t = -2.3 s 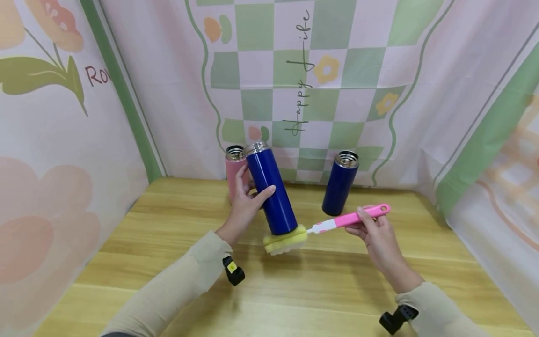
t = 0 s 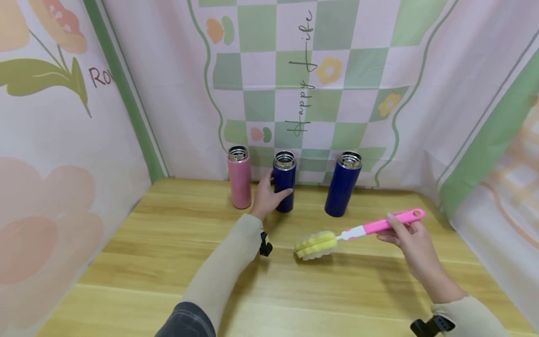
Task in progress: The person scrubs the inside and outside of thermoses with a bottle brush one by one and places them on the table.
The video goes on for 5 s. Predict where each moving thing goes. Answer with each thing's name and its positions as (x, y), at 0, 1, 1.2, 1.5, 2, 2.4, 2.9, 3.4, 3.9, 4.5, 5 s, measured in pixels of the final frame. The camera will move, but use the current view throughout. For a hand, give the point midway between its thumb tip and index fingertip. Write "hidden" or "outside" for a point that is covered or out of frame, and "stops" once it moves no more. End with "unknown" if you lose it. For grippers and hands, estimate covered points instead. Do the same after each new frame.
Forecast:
dark blue thermos: (342, 184) (342, 184) (342, 184) (342, 184) (342, 184) (342, 184) (342, 184) (343, 184) (341, 187) (341, 193) (326, 201)
pink-handled bottle brush with yellow sponge: (358, 232) (366, 230) (369, 229) (373, 230) (383, 229) (397, 231) (409, 234) (414, 235) (418, 230) (419, 224) (423, 221)
left hand: (295, 178) (295, 178) (294, 179) (296, 183) (322, 190) (344, 190) (347, 180) (352, 180) (351, 182) (350, 188) (337, 195)
right hand: (398, 219) (407, 218) (409, 217) (414, 217) (425, 218) (440, 217) (452, 218) (458, 221) (463, 220) (468, 214) (472, 213)

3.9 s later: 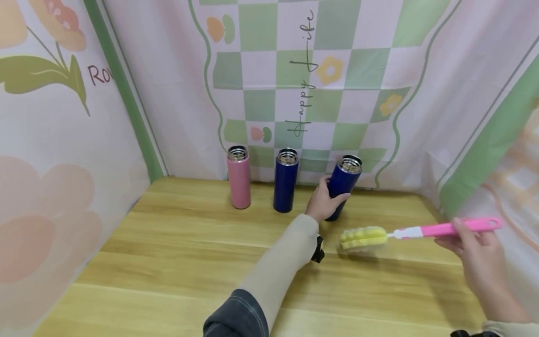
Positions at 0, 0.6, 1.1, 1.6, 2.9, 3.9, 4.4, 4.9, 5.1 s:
dark blue thermos: (341, 188) (341, 194) (326, 202) (299, 213) (276, 224) (277, 222) stops
pink-handled bottle brush with yellow sponge: (418, 232) (419, 226) (423, 223) (419, 220) (399, 206) (379, 205) (367, 206) (356, 207) (353, 206)
left hand: (351, 183) (350, 189) (336, 196) (313, 206) (293, 221) (295, 220) stops
right hand: (463, 222) (469, 217) (473, 215) (470, 212) (452, 200) (431, 198) (416, 196) (403, 196) (400, 196)

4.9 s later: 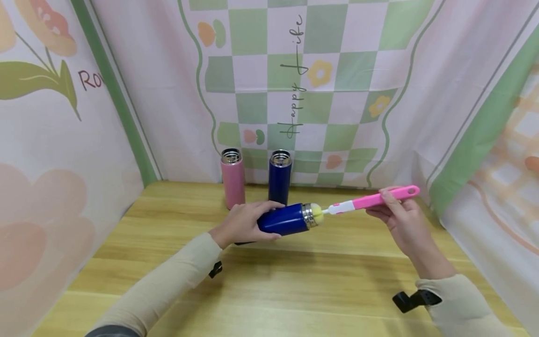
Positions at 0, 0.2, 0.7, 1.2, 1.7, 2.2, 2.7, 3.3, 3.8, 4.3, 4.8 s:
pink-handled bottle brush with yellow sponge: (348, 206) (345, 205) (334, 207) (327, 212) (325, 210) (336, 208) (346, 204) (354, 202) (354, 205) (352, 205) (344, 207)
right hand: (392, 194) (389, 194) (374, 198) (347, 207) (367, 199) (381, 194) (391, 191) (402, 191) (401, 194) (396, 195) (388, 195)

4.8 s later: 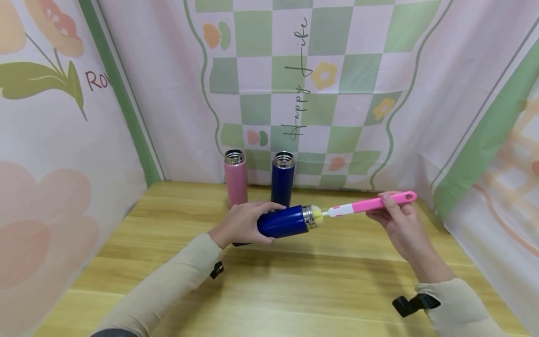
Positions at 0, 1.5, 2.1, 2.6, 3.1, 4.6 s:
dark blue thermos: (274, 225) (286, 224) (280, 224) (277, 224) (274, 225) (268, 227)
pink-handled bottle brush with yellow sponge: (347, 210) (332, 209) (337, 208) (342, 205) (351, 203) hidden
left hand: (291, 223) (302, 222) (296, 222) (294, 222) (291, 223) (286, 226)
right hand: (392, 198) (353, 203) (379, 196) (387, 192) (398, 191) unknown

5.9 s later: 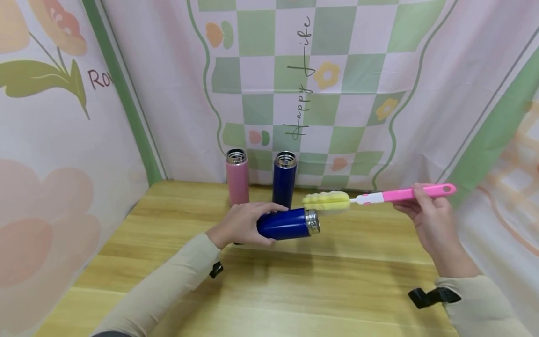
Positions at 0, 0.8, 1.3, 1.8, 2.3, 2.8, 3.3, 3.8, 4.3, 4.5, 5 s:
pink-handled bottle brush with yellow sponge: (377, 198) (378, 206) (379, 211) (379, 207) (380, 195) (380, 195) (383, 198) (386, 201) (384, 197) (382, 195) (372, 193)
left hand: (292, 225) (292, 220) (291, 219) (291, 221) (293, 225) (295, 224) (295, 219) (292, 212) (293, 206) (291, 204) (287, 201)

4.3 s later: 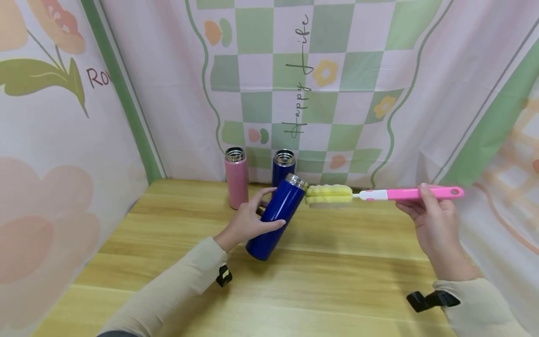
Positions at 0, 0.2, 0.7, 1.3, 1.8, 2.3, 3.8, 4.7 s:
dark blue thermos: (277, 217) (277, 216) (277, 216) (273, 210) (266, 201) (268, 203) (274, 215) (274, 206)
pink-handled bottle brush with yellow sponge: (382, 195) (380, 192) (370, 190) (358, 196) (350, 216) (351, 217) (366, 184) (357, 196)
left hand: (292, 204) (290, 202) (286, 198) (278, 192) (268, 185) (269, 186) (282, 198) (277, 191)
right hand: (429, 188) (427, 187) (418, 186) (405, 191) (396, 204) (395, 203) (413, 181) (402, 190)

